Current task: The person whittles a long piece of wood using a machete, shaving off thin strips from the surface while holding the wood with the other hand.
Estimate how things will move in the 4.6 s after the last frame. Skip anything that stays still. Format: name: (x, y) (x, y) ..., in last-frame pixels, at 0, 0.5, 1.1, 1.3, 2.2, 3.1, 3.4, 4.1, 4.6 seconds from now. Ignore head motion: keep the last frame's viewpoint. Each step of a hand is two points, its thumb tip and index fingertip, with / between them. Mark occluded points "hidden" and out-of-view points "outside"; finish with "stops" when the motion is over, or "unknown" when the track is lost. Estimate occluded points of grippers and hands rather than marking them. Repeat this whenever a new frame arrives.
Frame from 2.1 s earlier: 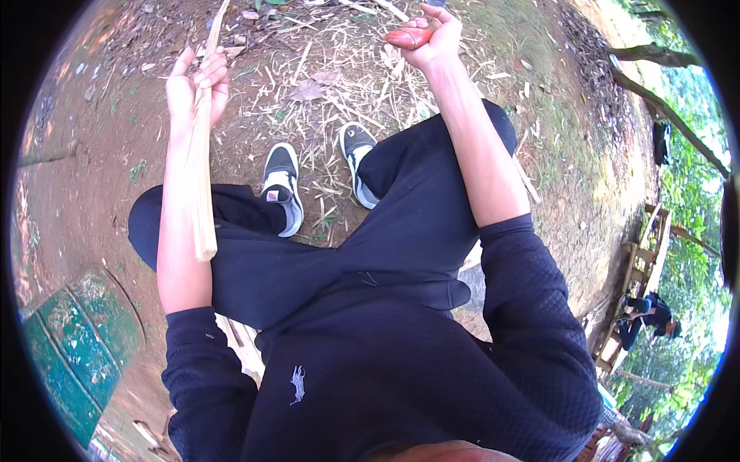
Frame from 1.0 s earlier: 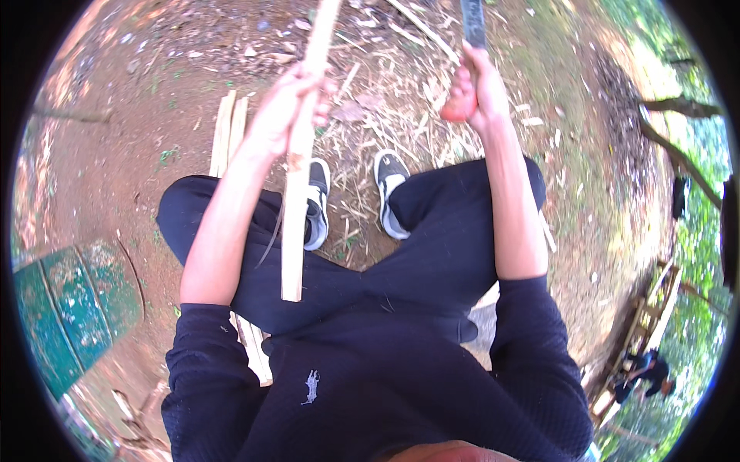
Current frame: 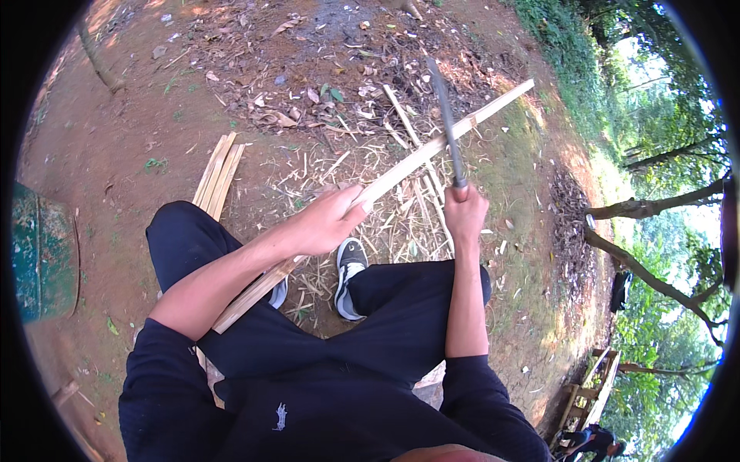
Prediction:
long bamboo strip: (372, 194) (374, 184) (362, 195) (358, 198) (370, 207) (358, 238) (363, 229) (335, 219) (326, 225)
machete with reddish handle: (449, 129) (341, 176) (382, 150) (424, 131) (500, 187) (496, 167) (479, 150) (349, 167) (367, 163)
left hand: (367, 208)/(358, 212) (362, 207)/(362, 197) (358, 210)/(354, 206) (354, 212)/(351, 207) (363, 222)/(357, 221) (373, 200)/(379, 245) (389, 198)/(395, 232) (358, 198)/(356, 223) (350, 214)/(337, 217)
right hand: (453, 189)/(456, 195) (401, 211)/(408, 208) (425, 198)/(428, 198) (441, 186)/(444, 193) (483, 193)/(482, 202) (460, 173)/(460, 184) (451, 175)/(438, 184) (397, 215)/(409, 214) (404, 209)/(414, 210)

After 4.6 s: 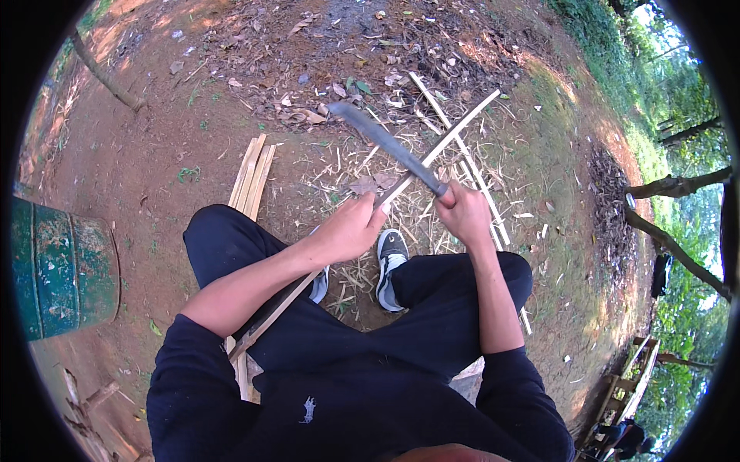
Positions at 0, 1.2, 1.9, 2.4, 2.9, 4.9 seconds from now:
long bamboo strip: (361, 219) (369, 222) (361, 234) (359, 236) (366, 225) (357, 226)
machete with reddish handle: (399, 154) (417, 147) (444, 131) (445, 133) (439, 137) (447, 129)
left hand: (385, 207)/(372, 211) (394, 191)/(393, 196) (389, 192)/(396, 192) (391, 199)/(398, 194) (387, 173)/(397, 190) (388, 209)/(381, 221)
right hand: (440, 198)/(451, 199) (445, 197)/(456, 191) (452, 189)/(459, 192) (450, 189)/(459, 195) (444, 190)/(453, 197) (468, 179)/(471, 183)

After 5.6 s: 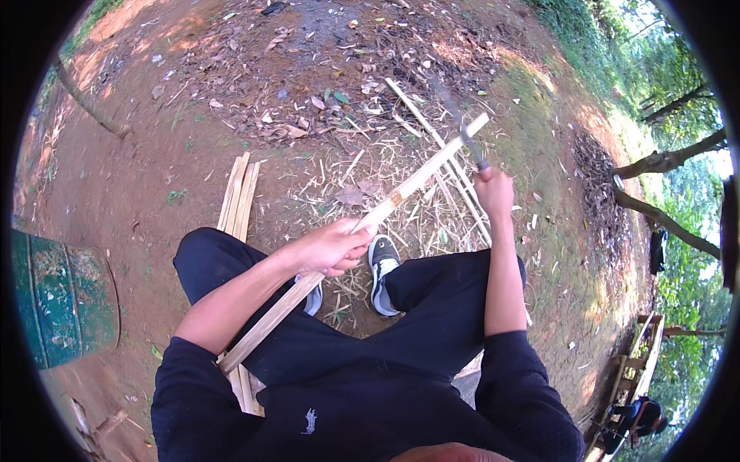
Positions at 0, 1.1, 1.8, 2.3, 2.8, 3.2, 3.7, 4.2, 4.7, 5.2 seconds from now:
long bamboo strip: (355, 234) (345, 220) (346, 226) (342, 228) (345, 221) (349, 223) (359, 222) (347, 214) (351, 227) (345, 226)
machete with reddish handle: (465, 133) (481, 149) (435, 123) (372, 169) (448, 118) (485, 123) (513, 166) (502, 155) (439, 131) (343, 172)
left hand: (373, 229)/(370, 244) (356, 193)/(367, 209) (362, 203)/(366, 230) (362, 194)/(367, 219) (360, 197)/(363, 222) (360, 203)/(361, 230) (365, 209)/(364, 238) (356, 206)/(358, 224) (359, 200)/(369, 222) (359, 197)/(363, 225)
right hand: (479, 176)/(481, 179) (468, 179)/(470, 186) (453, 174)/(457, 180) (429, 193)/(432, 187) (461, 174)/(466, 181) (482, 171)/(484, 175) (491, 170)/(492, 180) (478, 162)/(482, 170) (447, 180)/(455, 188) (407, 204)/(414, 200)

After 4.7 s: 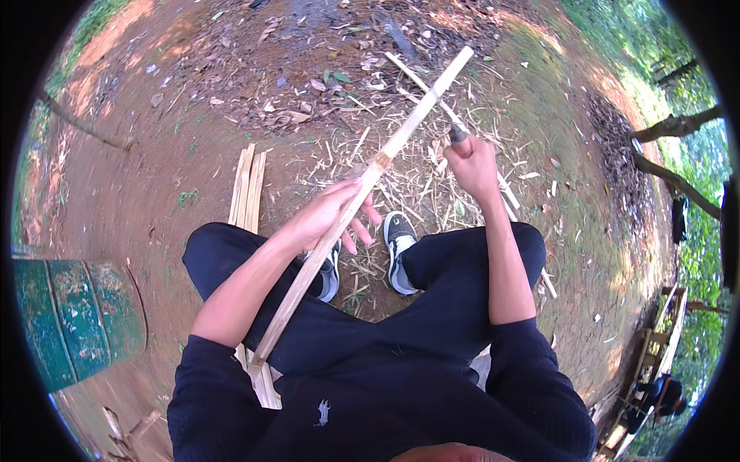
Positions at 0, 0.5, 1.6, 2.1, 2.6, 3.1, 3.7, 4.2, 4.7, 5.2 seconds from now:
machete with reddish handle: (437, 98) (341, 152) (459, 105) (440, 109) (357, 128) (350, 142) (373, 135) (346, 147) (349, 145) (353, 147)
right hand: (451, 149)/(461, 157) (411, 178)/(418, 173) (438, 151)/(443, 152) (423, 159)/(431, 158) (415, 168)/(423, 169) (411, 175)/(418, 171) (432, 156)/(435, 152) (409, 169)/(414, 165) (413, 171)/(421, 169) (416, 170)/(419, 161)

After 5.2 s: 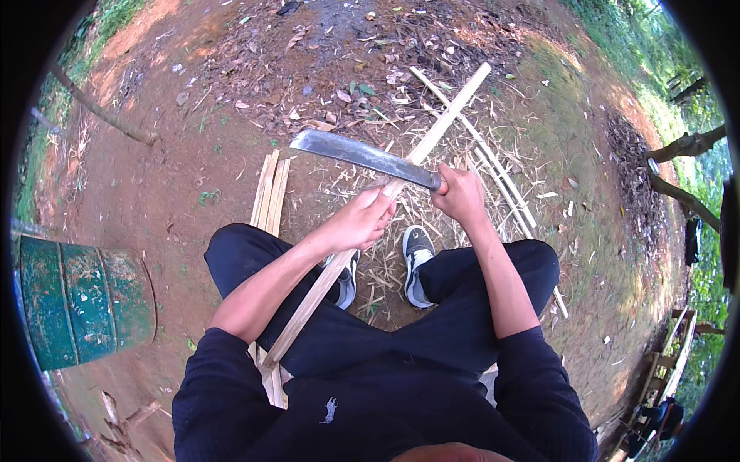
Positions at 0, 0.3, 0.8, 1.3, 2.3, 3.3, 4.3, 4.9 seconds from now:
long bamboo strip: (367, 222) (367, 221) (363, 217) (363, 222) (365, 221) (367, 213) (379, 223) (392, 223)
machete with reddish handle: (379, 161) (453, 113) (394, 162) (400, 157) (408, 151) (525, 134) (430, 148) (552, 136)
left hand: (390, 190)/(393, 216) (387, 193)/(391, 217) (380, 190)/(384, 212) (382, 185)/(385, 208) (390, 177)/(395, 200) (379, 195)/(384, 220) (387, 215)/(401, 228) (399, 221)/(408, 232)
right hand: (439, 187)/(442, 178) (490, 157)/(493, 164) (448, 182)/(452, 180) (448, 187)/(452, 188) (455, 177)/(457, 172) (521, 160)/(516, 171) (481, 178)/(486, 180) (545, 171)/(544, 179)

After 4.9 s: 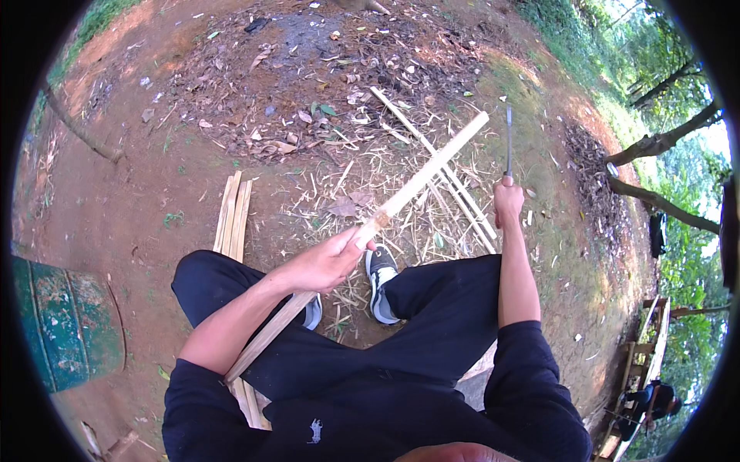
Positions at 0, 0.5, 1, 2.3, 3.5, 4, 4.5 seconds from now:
long bamboo strip: (356, 243) (342, 240) (348, 237) (345, 254) (330, 249) (323, 250) (326, 237)
machete with reddish handle: (509, 150) (394, 168) (446, 133) (384, 137) (387, 148) (453, 133) (366, 159)
left hand: (363, 240)/(372, 251) (350, 231)/(357, 240) (351, 237)/(364, 248) (368, 219)/(378, 229) (359, 223)/(355, 238) (346, 232)/(345, 245) (352, 209)/(353, 226)
right hand: (503, 184)/(502, 191) (441, 198)/(448, 200) (469, 175)/(471, 179) (388, 195)/(397, 208) (423, 190)/(425, 194) (461, 174)/(463, 180) (411, 198)/(416, 199)

